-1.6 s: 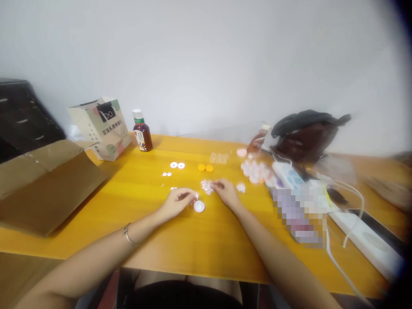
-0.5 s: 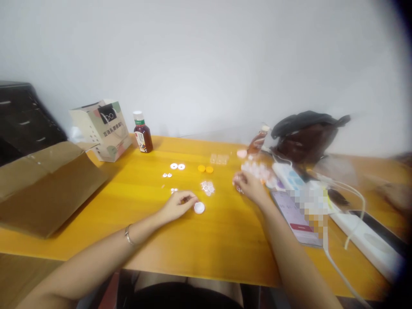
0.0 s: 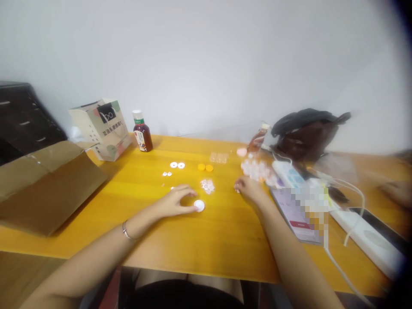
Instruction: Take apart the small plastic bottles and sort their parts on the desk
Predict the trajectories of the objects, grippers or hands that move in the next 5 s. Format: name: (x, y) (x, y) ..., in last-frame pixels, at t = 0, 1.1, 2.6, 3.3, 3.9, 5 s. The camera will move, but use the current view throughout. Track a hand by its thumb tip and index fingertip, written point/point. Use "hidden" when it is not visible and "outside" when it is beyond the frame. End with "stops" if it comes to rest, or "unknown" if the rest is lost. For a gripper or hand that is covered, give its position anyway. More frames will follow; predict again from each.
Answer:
white round bottle cap: (200, 205) (199, 205) (218, 169) stops
left hand: (196, 209)/(198, 199) (199, 213)/(199, 204) (196, 214)/(199, 205) (199, 215)/(199, 204) (200, 209)/(200, 208) (193, 201)/(193, 201)
right hand: (237, 186)/(236, 187) (198, 214)/(201, 205) (217, 170)/(219, 169) (199, 215)/(200, 202) (199, 214)/(200, 207) (201, 213)/(198, 207)

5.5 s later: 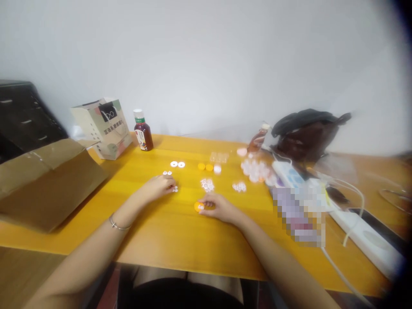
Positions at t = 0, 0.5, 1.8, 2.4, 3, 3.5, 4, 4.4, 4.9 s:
left hand: (175, 188)/(173, 189) (176, 189)/(174, 191) (204, 206)/(204, 207) (204, 209)/(203, 207) (173, 182)/(173, 184) (175, 187)/(175, 188) (193, 203)/(194, 202) (198, 205)/(196, 204) (197, 205)/(197, 205)

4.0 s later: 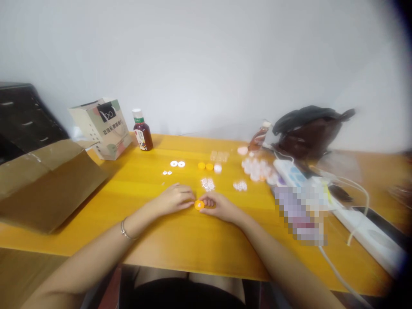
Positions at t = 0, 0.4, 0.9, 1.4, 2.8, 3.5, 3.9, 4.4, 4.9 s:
orange round bottle part: (199, 204) (201, 204) (202, 204) (202, 204) (199, 205) (199, 204) (200, 206) (181, 172) (165, 162)
left hand: (193, 202)/(194, 201) (198, 204)/(196, 203) (197, 204)/(198, 204) (197, 203)/(199, 203) (162, 183)/(161, 185) (191, 203)/(193, 196) (199, 210)/(200, 203) (180, 176)/(180, 169) (168, 166)/(166, 162)

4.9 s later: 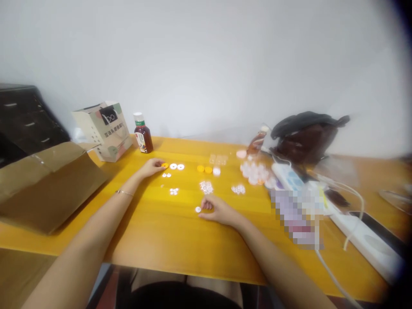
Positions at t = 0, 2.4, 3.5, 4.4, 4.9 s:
small white disc: (198, 209) (161, 174) stops
left hand: (167, 168)/(165, 164) (161, 174)/(163, 172) (199, 218)/(194, 210) stops

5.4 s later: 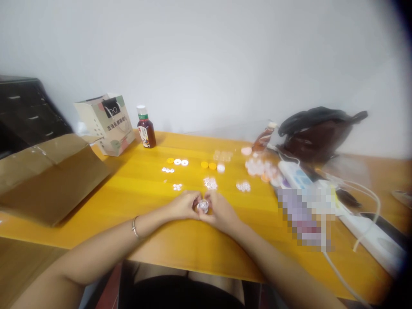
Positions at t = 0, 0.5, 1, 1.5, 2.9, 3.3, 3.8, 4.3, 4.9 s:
clear plastic cover: (203, 204) (203, 205) (203, 205) (203, 205) (202, 200) (202, 201) (199, 200) (198, 166) (209, 154)
left hand: (201, 216)/(198, 206) (201, 216)/(198, 206) (201, 217)/(197, 206) (200, 217)/(197, 206) (205, 207)/(204, 200) (205, 209)/(205, 197) (207, 206)/(200, 198) (201, 169)/(201, 162) (210, 156)/(211, 147)

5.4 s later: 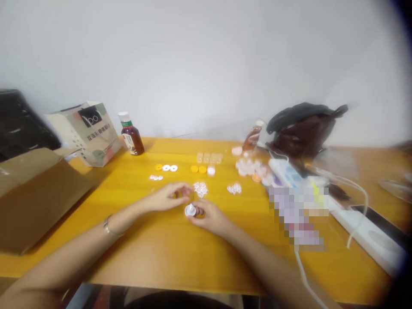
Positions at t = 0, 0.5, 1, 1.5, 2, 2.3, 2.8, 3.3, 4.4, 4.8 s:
small white nozzle assembly: (190, 207) (190, 207) (187, 213) (186, 211) (185, 205) (184, 205) (187, 199) (186, 189) (188, 202) (189, 205)
left hand: (189, 196)/(192, 190) (187, 216)/(188, 211) (189, 217)/(191, 216) (188, 214)/(191, 215) (189, 209)/(187, 207) (188, 208)/(185, 207) (189, 204)/(192, 195) (187, 195)/(188, 187) (185, 206)/(190, 200) (186, 206)/(190, 201)
right hand: (191, 216)/(191, 216) (191, 218)/(190, 210) (189, 223)/(189, 219) (188, 222)/(189, 221) (191, 222)/(189, 217) (191, 214)/(189, 204) (187, 208)/(188, 212) (187, 191)/(187, 194) (189, 200)/(187, 201) (190, 203)/(186, 202)

